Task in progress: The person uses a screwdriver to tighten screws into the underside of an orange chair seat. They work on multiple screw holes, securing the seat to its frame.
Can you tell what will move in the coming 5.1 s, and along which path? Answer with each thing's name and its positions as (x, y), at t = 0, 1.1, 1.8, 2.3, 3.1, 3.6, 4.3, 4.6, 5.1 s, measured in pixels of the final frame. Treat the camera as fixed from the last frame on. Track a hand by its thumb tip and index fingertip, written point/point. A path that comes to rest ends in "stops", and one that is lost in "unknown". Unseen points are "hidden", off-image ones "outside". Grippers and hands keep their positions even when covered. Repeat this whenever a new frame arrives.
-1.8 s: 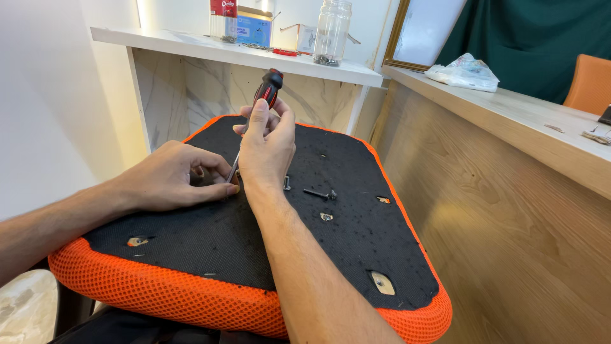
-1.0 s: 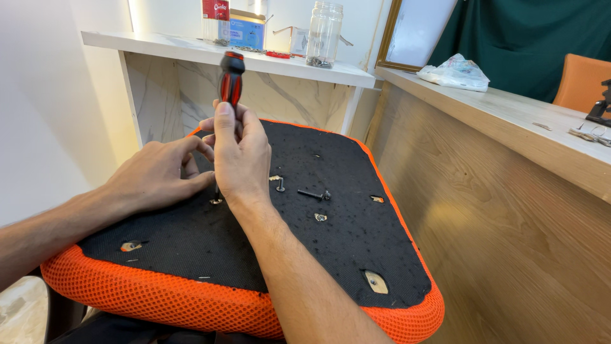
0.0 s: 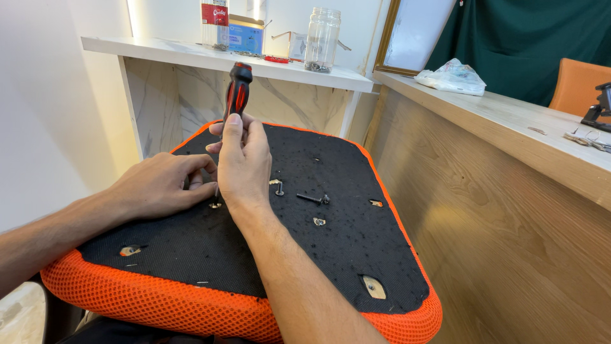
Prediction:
red and black screwdriver: (232, 119) (247, 128) (256, 133) (254, 131) (246, 126) (253, 129) (250, 128) (255, 136) (263, 142)
right hand: (232, 112)/(225, 114) (232, 113)/(243, 121) (243, 112)/(243, 121) (235, 113)/(237, 123) (243, 110)/(236, 115) (259, 115)/(244, 113) (246, 114)/(242, 120) (271, 120)/(248, 120) (267, 119)/(256, 129)

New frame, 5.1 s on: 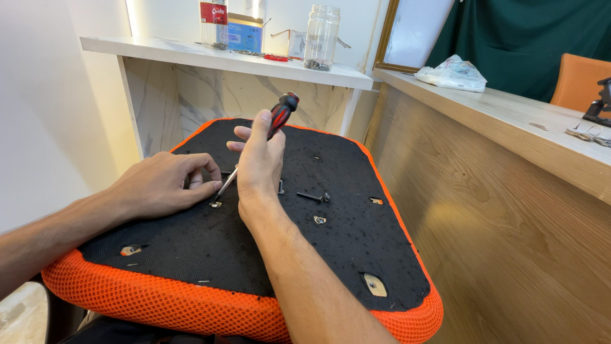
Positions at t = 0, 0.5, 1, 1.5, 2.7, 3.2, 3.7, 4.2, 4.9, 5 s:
red and black screwdriver: (263, 139) (249, 152) (299, 151) (356, 178) (363, 187) (421, 217) (399, 204) (412, 201) (401, 200) (401, 201)
orange chair seat with black underside: (255, 217) (255, 217) (255, 217) (255, 217) (255, 217) (252, 211) (224, 208) (230, 202) stops
short metal screw with washer: (282, 188) (282, 188) (282, 188) (282, 188) (273, 186) (272, 184) (271, 182) (269, 180) (342, 252) (346, 255)
left hand: (219, 189)/(211, 183) (230, 195)/(212, 186) (229, 194)/(211, 186) (232, 196)/(218, 182) (275, 196)/(270, 192) (167, 173)/(165, 175) (193, 113)/(198, 121) (264, 182)/(261, 181) (338, 260)/(343, 247) (344, 261)/(347, 249)
right hand: (266, 115)/(255, 126) (257, 130)/(246, 141) (309, 130)/(292, 138) (357, 151)/(344, 164) (372, 160)/(354, 171) (420, 180)/(398, 197) (406, 175)/(382, 185) (423, 177)/(404, 184) (406, 174)/(388, 186) (406, 174)/(388, 186)

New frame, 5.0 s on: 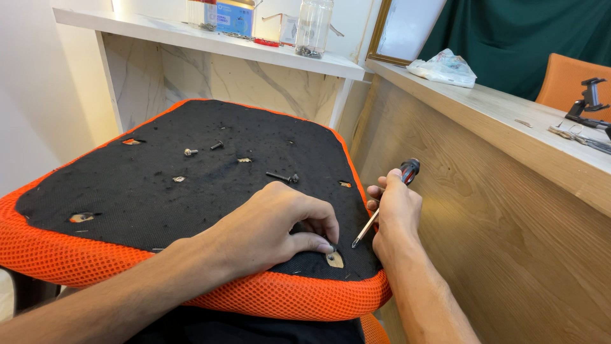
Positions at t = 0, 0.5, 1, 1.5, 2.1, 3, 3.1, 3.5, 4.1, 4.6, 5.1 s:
red and black screwdriver: (390, 197) (393, 199) (393, 198) (395, 192) (395, 195) (423, 161) (415, 162) (416, 155) (381, 152) (370, 151) (375, 151)
short metal screw with washer: (330, 246) (330, 249) (330, 253) (340, 254) (334, 250) (334, 247) (332, 247) (333, 248) hidden hidden hidden
left hand: (328, 251)/(332, 240) (320, 237)/(332, 214) (329, 255)/(345, 233) (332, 259)/(355, 250) (332, 260)/(344, 242) (332, 266)/(338, 238) (333, 266)/(339, 238) (332, 264)/(338, 240) (334, 259)/(340, 244) (332, 257)/(340, 245) (337, 258)/(331, 248)
right hand: (397, 169)/(379, 181) (398, 173)/(382, 184) (403, 172)/(387, 182) (401, 168)/(385, 178) (404, 168)/(385, 177) (432, 153)/(419, 133) (426, 152)/(410, 134) (421, 148)/(409, 126) (399, 144)/(366, 138) (391, 138)/(357, 123) (399, 135)/(355, 127)

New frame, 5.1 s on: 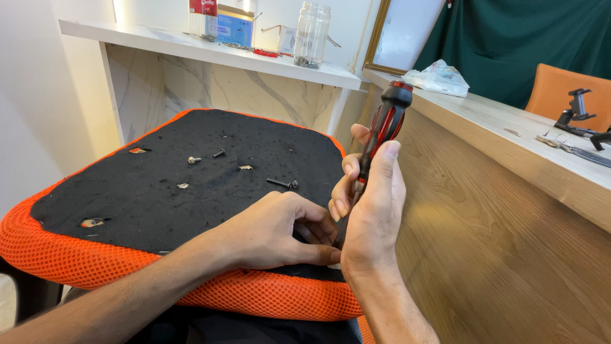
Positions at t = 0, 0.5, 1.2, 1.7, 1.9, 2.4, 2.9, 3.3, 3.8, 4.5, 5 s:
left hand: (336, 259)/(330, 250) (335, 260)/(325, 250) (314, 249)/(319, 224) (306, 240)/(316, 227) stops
right hand: (395, 141)/(353, 133) (392, 139)/(342, 134) (368, 135)/(357, 142) (368, 136)/(352, 144) (403, 142)/(353, 139) (395, 144)/(363, 144) (391, 142)/(366, 143) (388, 140)/(359, 144) (409, 142)/(367, 136) (386, 144)/(363, 145) (372, 140)/(351, 153)

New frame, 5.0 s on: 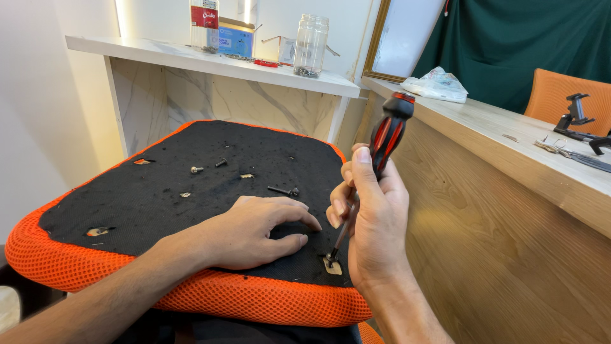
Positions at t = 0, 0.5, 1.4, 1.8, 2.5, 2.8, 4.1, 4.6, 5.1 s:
red and black screwdriver: (373, 167) (370, 164) (376, 166) (368, 165) (366, 164) (367, 166) (360, 165) (365, 163) (356, 160)
right hand: (368, 147)/(349, 159) (384, 148)/(347, 143) (407, 148)/(357, 137) (390, 152)/(351, 146) (367, 145)/(352, 156) (392, 155)/(347, 154) (381, 154)/(343, 154) (372, 151)/(351, 147) (374, 149)/(336, 142)

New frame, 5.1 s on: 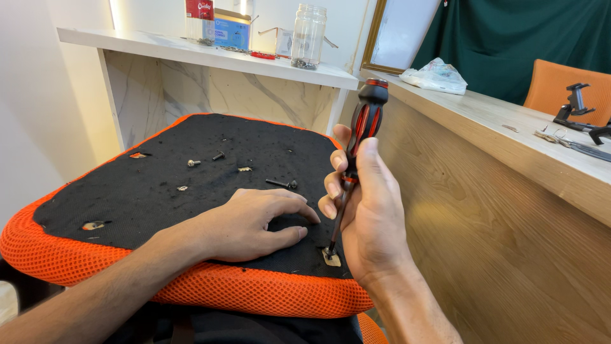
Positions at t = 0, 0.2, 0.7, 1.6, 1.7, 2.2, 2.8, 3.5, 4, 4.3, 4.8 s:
red and black screwdriver: (356, 151) (358, 155) (363, 156) (363, 155) (364, 156) (372, 161) (366, 157) (358, 157) stops
right hand: (375, 140)/(336, 133) (375, 144)/(344, 141) (375, 139)/(351, 142) (391, 143)/(348, 134) (390, 139)/(345, 130) (364, 159)/(353, 132) (391, 146)/(347, 138) (368, 140)/(347, 151) (390, 144)/(345, 145) (378, 145)/(346, 148) (357, 140)/(344, 145)

